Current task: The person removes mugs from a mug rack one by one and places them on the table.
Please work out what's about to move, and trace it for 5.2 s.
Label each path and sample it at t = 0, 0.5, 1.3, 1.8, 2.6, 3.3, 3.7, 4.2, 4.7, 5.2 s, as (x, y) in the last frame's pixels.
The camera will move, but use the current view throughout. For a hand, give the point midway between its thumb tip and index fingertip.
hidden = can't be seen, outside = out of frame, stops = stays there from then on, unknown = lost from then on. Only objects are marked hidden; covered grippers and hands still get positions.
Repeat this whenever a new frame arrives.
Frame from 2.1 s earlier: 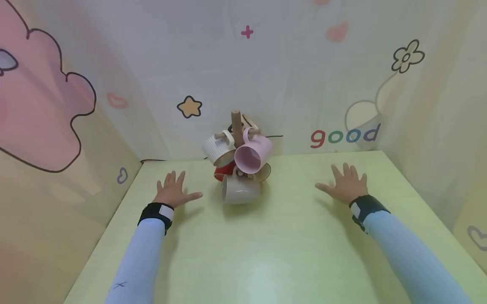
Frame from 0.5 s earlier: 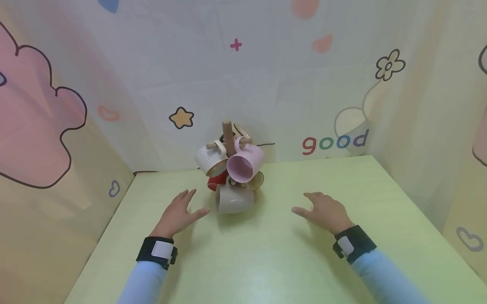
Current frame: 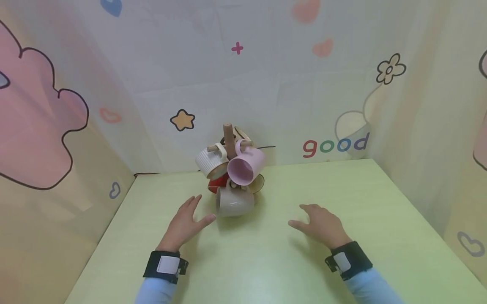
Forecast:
white ribbed mug: (212, 161) (212, 161) (212, 161) (212, 161) (214, 162) (212, 163) (205, 163) (193, 170) (194, 180) (214, 190)
left hand: (214, 202) (217, 205) (210, 187) (206, 164) (213, 158) (213, 155) (206, 155) (195, 161) (196, 174) (217, 183)
right hand: (295, 211) (288, 219) (279, 218) (277, 217) (280, 217) (282, 218) unknown

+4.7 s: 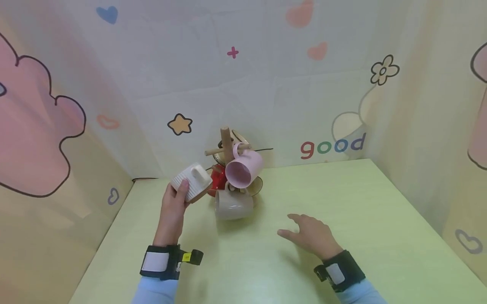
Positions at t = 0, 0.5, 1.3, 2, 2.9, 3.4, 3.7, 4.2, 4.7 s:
white ribbed mug: (192, 183) (213, 193) (250, 205) (268, 218) (270, 223) (272, 225) (272, 225) (277, 223) (291, 213)
left hand: (194, 177) (215, 186) (252, 200) (269, 212) (271, 217) (272, 219) (270, 218) (257, 220) (237, 227)
right hand: (284, 220) (286, 221) (286, 222) (281, 229) (283, 233) (285, 233) (286, 231) (290, 228) (302, 221)

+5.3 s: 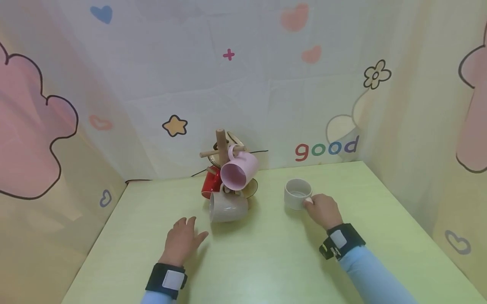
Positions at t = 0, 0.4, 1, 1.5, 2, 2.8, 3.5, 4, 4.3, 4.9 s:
white ribbed mug: (298, 194) (294, 184) stops
left hand: (207, 222) (206, 220) (209, 220) (209, 218) (207, 203) (210, 163) (214, 156) stops
right hand: (307, 203) (301, 193) (299, 193) (298, 192) (299, 194) (278, 176) (244, 150) stops

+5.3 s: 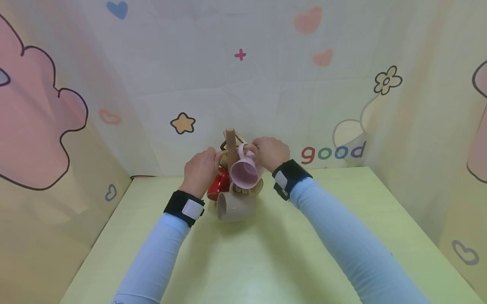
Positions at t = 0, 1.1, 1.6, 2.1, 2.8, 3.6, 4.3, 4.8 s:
cream patterned mug with brown handle: (231, 146) (224, 147) (222, 152) (222, 152) (223, 149) (221, 150) (219, 156) (218, 159)
left hand: (225, 161) (231, 163) (217, 158) (219, 141) (228, 136) (225, 137) (220, 141) (217, 144)
right hand: (253, 150) (255, 144) (259, 147) (233, 164) (229, 163) (229, 167) (239, 162) (243, 155)

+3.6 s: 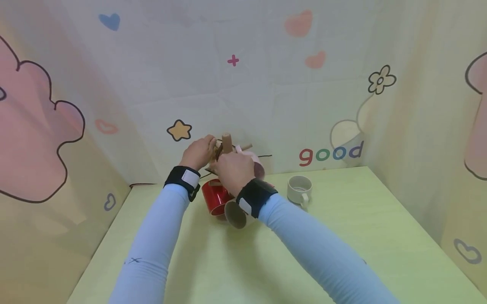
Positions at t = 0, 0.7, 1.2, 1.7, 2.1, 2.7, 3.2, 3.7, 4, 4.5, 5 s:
cream patterned mug with brown handle: (217, 155) (215, 161) (214, 164) (213, 167) (213, 170) (216, 171) (218, 172) (218, 173) (219, 172) (217, 173) (214, 173)
left hand: (221, 142) (216, 146) (213, 149) (212, 152) (212, 155) (214, 158) (215, 158) (215, 159) (215, 160) (212, 160) (205, 163)
right hand: (225, 171) (235, 167) (238, 159) (245, 163) (245, 155) (248, 155) (249, 155) (249, 154) (249, 154) (253, 154) (261, 162)

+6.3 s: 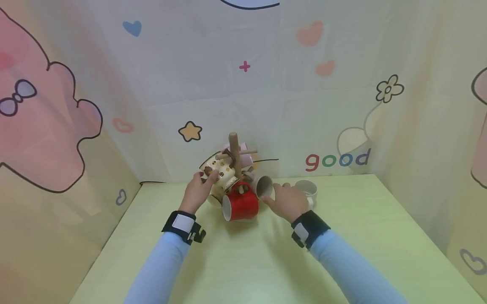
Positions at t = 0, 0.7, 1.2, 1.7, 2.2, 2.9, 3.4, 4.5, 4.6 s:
cream patterned mug with brown handle: (220, 172) (220, 172) (220, 172) (219, 172) (214, 171) (206, 171) (201, 175) (209, 194) (212, 196)
left hand: (216, 171) (221, 170) (222, 167) (221, 167) (216, 166) (209, 168) (205, 171) (212, 188) (215, 190)
right hand: (271, 190) (272, 195) (272, 196) (272, 197) (273, 198) (274, 199) (275, 199) (284, 207) (286, 208)

